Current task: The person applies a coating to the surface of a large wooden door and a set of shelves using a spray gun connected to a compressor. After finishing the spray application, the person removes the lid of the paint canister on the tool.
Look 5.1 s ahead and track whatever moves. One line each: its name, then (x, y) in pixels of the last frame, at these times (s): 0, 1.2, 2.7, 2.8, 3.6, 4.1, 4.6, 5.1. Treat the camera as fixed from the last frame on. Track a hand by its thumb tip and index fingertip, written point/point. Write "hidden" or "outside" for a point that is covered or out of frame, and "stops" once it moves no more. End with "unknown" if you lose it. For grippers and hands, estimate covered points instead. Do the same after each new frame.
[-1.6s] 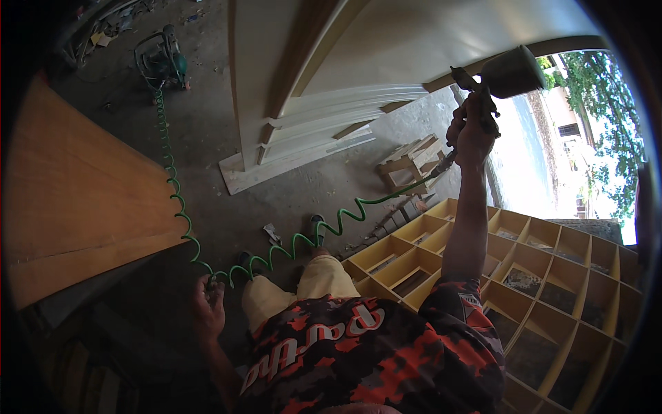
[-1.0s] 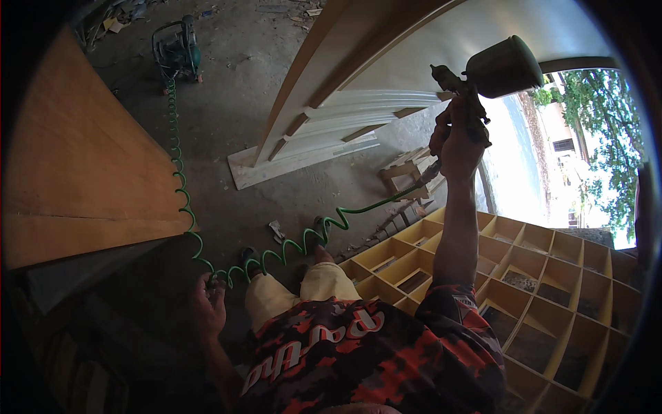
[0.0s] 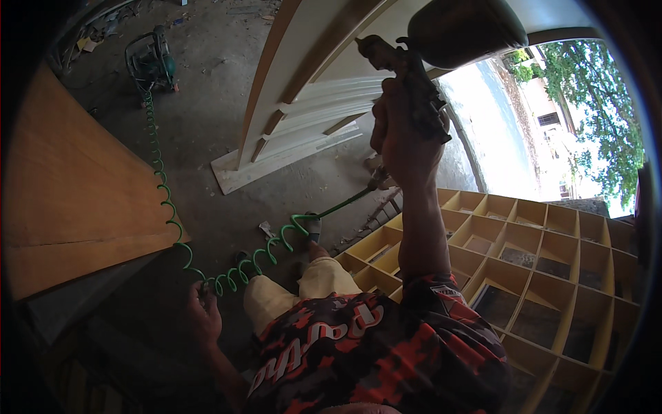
metal spray gun with paint cup: (419, 64) (494, 81) (504, 87) (500, 85) (464, 84) (426, 89) (427, 97) (476, 95)
green coiled air hose: (219, 284) (350, 200) (384, 192) (368, 201) (291, 258) (272, 283) (289, 280) (325, 254)
left hand: (210, 294)/(203, 284) (261, 249)/(253, 246) (278, 238)/(266, 239) (265, 244)/(253, 244) (225, 275)/(216, 268) (219, 286)/(212, 282) (226, 283)/(219, 280) (246, 271)/(237, 266)
right hand: (385, 83)/(379, 88) (482, 82)/(476, 90) (494, 89)/(488, 94) (489, 88)/(483, 94) (449, 98)/(443, 111) (414, 127)/(417, 135) (426, 157)/(421, 151) (465, 117)/(466, 130)

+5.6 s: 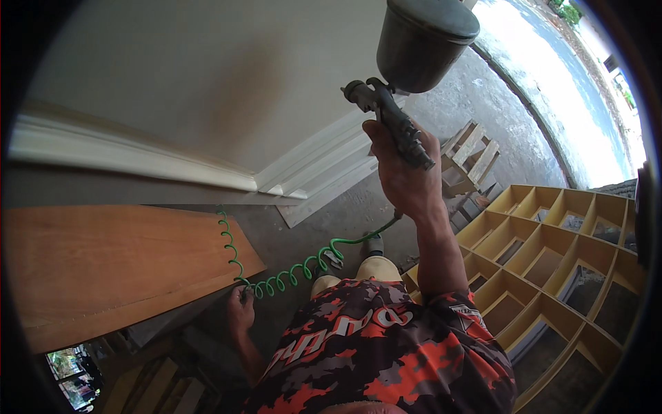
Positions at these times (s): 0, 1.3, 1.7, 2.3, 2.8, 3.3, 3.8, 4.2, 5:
metal spray gun with paint cup: (391, 95) (528, 53) (520, 55) (464, 64) (387, 92) (276, 150) (193, 217) (176, 228) (376, 100)
green coiled air hose: (259, 289) (308, 263) (301, 272) (270, 291) (248, 304) (232, 310) (226, 314) (226, 311) (248, 293)
left hand: (250, 292)/(247, 291) (266, 281)/(266, 281) (267, 283)/(268, 283) (254, 291)/(255, 291) (245, 298)/(245, 298) (236, 300)/(236, 300) (231, 303)/(231, 302) (230, 300)/(230, 300) (243, 289)/(244, 292)
right hand: (366, 126)/(373, 135) (513, 54)/(508, 69) (503, 57)/(497, 71) (443, 80)/(441, 98) (360, 122)/(365, 132) (257, 190)/(278, 197) (196, 256)/(210, 252) (184, 269)/(198, 260) (347, 134)/(353, 141)

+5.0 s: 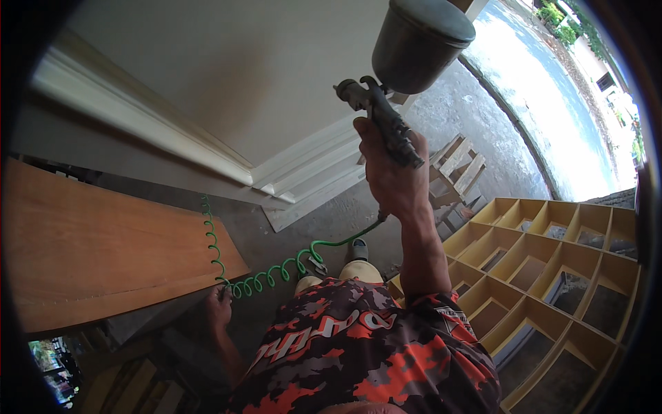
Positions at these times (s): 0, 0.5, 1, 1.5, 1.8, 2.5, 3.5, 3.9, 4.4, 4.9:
metal spray gun with paint cup: (385, 95) (465, 74) (512, 69) (529, 64) (514, 62) (438, 73) (200, 185) (163, 208) (222, 137) (352, 54)
green coiled air hose: (237, 289) (264, 276) (294, 264) (306, 259) (296, 266) (249, 292) (213, 311) (211, 310) (188, 296) (189, 285)
left hand: (228, 289)/(228, 292) (239, 285)/(239, 287) (248, 282)/(249, 284) (253, 282)/(253, 283) (252, 282)/(252, 284) (232, 293)/(233, 294) (214, 301)/(214, 302) (214, 298)/(214, 299) (211, 294)/(213, 293) (212, 296)/(214, 293)
right hand: (356, 124)/(360, 133) (444, 87)/(440, 101) (499, 73)/(493, 90) (516, 63)/(511, 75) (504, 68)/(499, 82) (420, 92)/(417, 110) (194, 232)/(211, 231) (176, 256)/(180, 243) (234, 162)/(247, 199) (354, 72)/(355, 100)

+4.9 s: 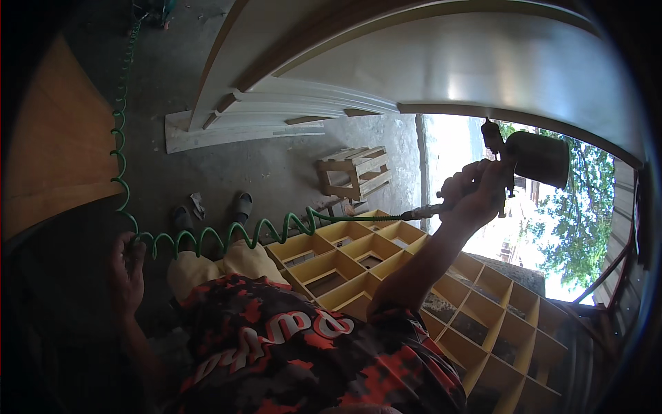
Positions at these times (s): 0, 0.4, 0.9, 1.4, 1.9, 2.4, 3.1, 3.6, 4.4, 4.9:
metal spray gun with paint cup: (509, 157) (513, 151) (511, 149) (512, 158) (512, 155) (515, 157) (511, 151) (509, 142) (503, 129) (490, 96)
green coiled air hose: (155, 244) (176, 235) (199, 230) (237, 226) (278, 229) (286, 241) (224, 266) (172, 276) (131, 292) (118, 294)
left hand: (139, 246)/(136, 240) (148, 246)/(142, 237) (159, 246)/(154, 236) (177, 244)/(170, 234) (201, 245)/(193, 234) (206, 249)/(195, 240) (164, 260)/(155, 249) (135, 265)/(129, 253) (117, 269)/(111, 258) (110, 267)/(105, 255)
right hand: (500, 163)/(479, 164) (501, 151)/(486, 156) (501, 147)/(490, 156) (504, 156)/(494, 165) (505, 154)/(495, 158) (510, 157)/(499, 164) (499, 151)/(490, 159) (495, 144)/(480, 157) (479, 137)/(455, 154) (431, 110)/(390, 143)

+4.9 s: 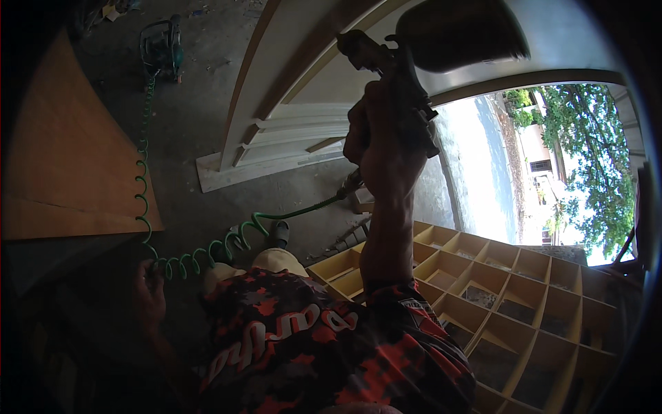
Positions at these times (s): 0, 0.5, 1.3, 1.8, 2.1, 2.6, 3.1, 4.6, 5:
metal spray gun with paint cup: (409, 60) (380, 50) (478, 96) (488, 111) (497, 121) (503, 126) (512, 131) (504, 124) (502, 121)
green coiled air hose: (169, 267) (168, 262) (234, 236) (277, 236) (317, 232) (352, 211) (382, 208) (312, 244) (287, 259)
left hand: (158, 272)/(153, 263) (160, 273)/(155, 261) (180, 262)/(175, 254) (203, 256)/(196, 251) (219, 253)/(209, 249) (234, 238)/(226, 236) (255, 233)/(243, 233) (204, 255)/(198, 253) (191, 260)/(182, 257)
right hand: (374, 82)/(359, 112) (345, 80)/(334, 116) (460, 105)/(449, 124) (475, 113)/(464, 126) (485, 120)/(476, 128) (493, 125)/(485, 129) (506, 130)/(496, 133) (495, 125)/(482, 134) (490, 123)/(475, 129)

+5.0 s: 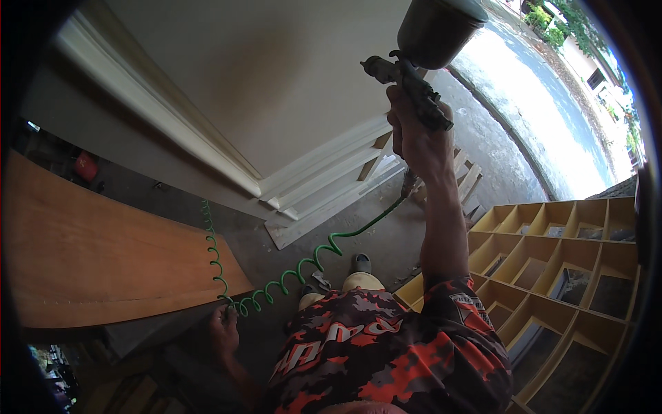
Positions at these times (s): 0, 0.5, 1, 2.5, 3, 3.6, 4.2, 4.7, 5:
metal spray gun with paint cup: (412, 70) (321, 107) (254, 145) (218, 181) (310, 125) (418, 86) (488, 74) (497, 60) (503, 57)
green coiled air hose: (244, 306) (230, 314) (219, 314) (213, 316) (223, 307) (258, 285) (302, 262) (320, 252) (322, 251)
left hand: (232, 310)/(230, 309) (226, 313)/(225, 313) (216, 314)/(215, 313) (213, 313)/(213, 311) (218, 308)/(218, 306) (235, 295)/(233, 296) (255, 288)/(254, 288) (259, 287)/(259, 286) (261, 286)/(261, 285)
right hand: (389, 90)/(386, 108) (302, 145)/(307, 147) (244, 186)/(256, 187) (202, 218)/(221, 221) (282, 159)/(304, 175) (399, 102)/(393, 111) (479, 82)/(476, 100) (490, 65)/(488, 82) (493, 57)/(489, 73)

